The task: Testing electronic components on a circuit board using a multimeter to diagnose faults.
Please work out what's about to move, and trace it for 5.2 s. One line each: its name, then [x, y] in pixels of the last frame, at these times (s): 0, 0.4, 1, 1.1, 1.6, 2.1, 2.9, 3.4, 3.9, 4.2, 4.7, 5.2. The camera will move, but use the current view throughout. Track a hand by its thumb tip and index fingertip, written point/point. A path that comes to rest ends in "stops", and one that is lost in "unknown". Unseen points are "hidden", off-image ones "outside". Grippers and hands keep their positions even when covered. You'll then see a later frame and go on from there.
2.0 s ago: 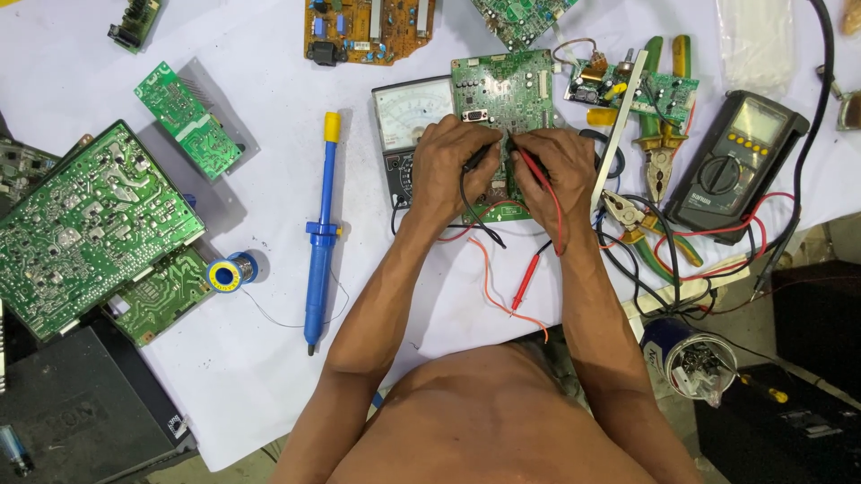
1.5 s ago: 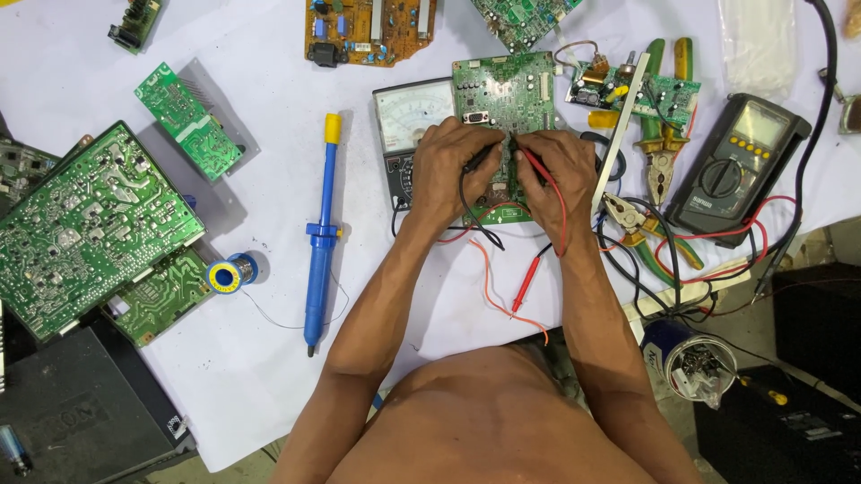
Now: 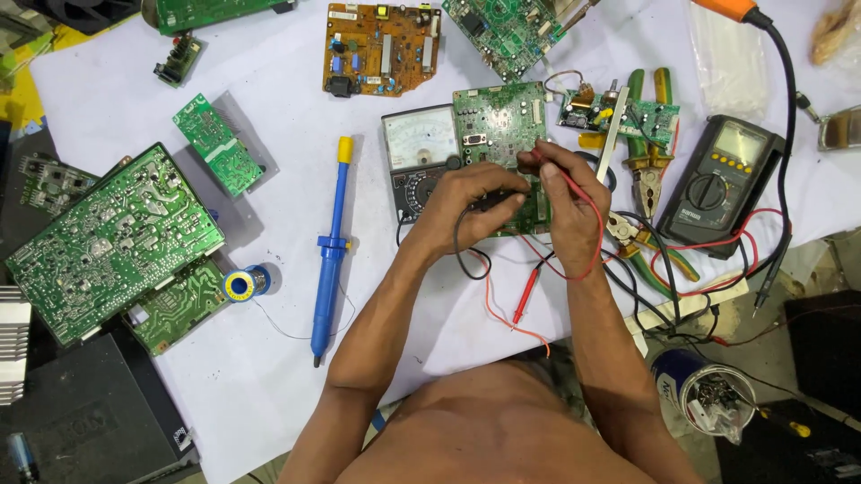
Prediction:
black multimeter probe: [492, 200] [532, 297] [488, 259] [464, 212] [472, 168] stops
red multimeter probe: [554, 169] [507, 232] [527, 198] [560, 159] [522, 173] [520, 167] [520, 170] [520, 167] stops
left hand: [522, 199]/[529, 191] [523, 317]/[542, 315] [508, 286]/[518, 281] [502, 233]/[509, 225] [491, 160]/[496, 154] [490, 161]/[495, 156] [491, 164]/[495, 157] [488, 163]/[495, 156] [487, 159]/[497, 152] stops
right hand: [546, 167]/[535, 146] [501, 232]/[461, 232] [560, 180]/[520, 182] [571, 152]/[544, 145] [504, 161]/[505, 152] [508, 160]/[508, 151] [506, 162]/[506, 153] [507, 158]/[507, 149] stops

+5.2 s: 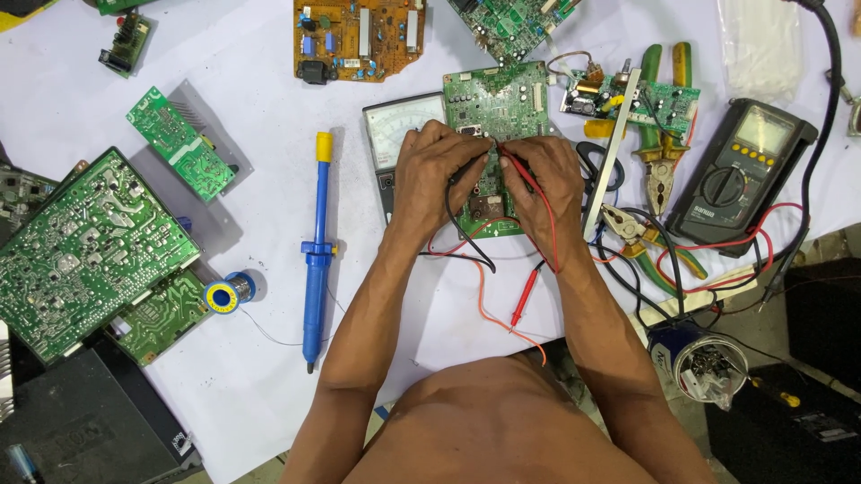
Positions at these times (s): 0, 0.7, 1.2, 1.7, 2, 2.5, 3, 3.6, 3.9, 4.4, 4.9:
black multimeter probe: [463, 169] [464, 169] [515, 196] [541, 166] [534, 161] [530, 159] [529, 163] [494, 199] [461, 170] [464, 178] [465, 177]
red multimeter probe: [518, 167] [518, 168] [533, 202] [548, 187] [543, 181] [539, 181] [539, 183] [528, 208] [533, 181] [525, 176] [529, 172]
left hand: [484, 156]/[496, 146] [486, 156]/[496, 148] [511, 193]/[524, 172] outside [504, 483]/outside outside outside [516, 208]/[513, 171] [477, 164]/[484, 147] [483, 169]/[486, 159] [482, 167]/[486, 156]
right hand: [502, 157]/[504, 146] [503, 159]/[504, 146] [515, 181]/[516, 163] [529, 168]/[527, 163] [525, 164]/[525, 159] [521, 163]/[520, 160] [519, 168]/[518, 164] [506, 191]/[511, 171] [517, 168]/[511, 150] [508, 166]/[509, 158] [509, 160]/[510, 151]

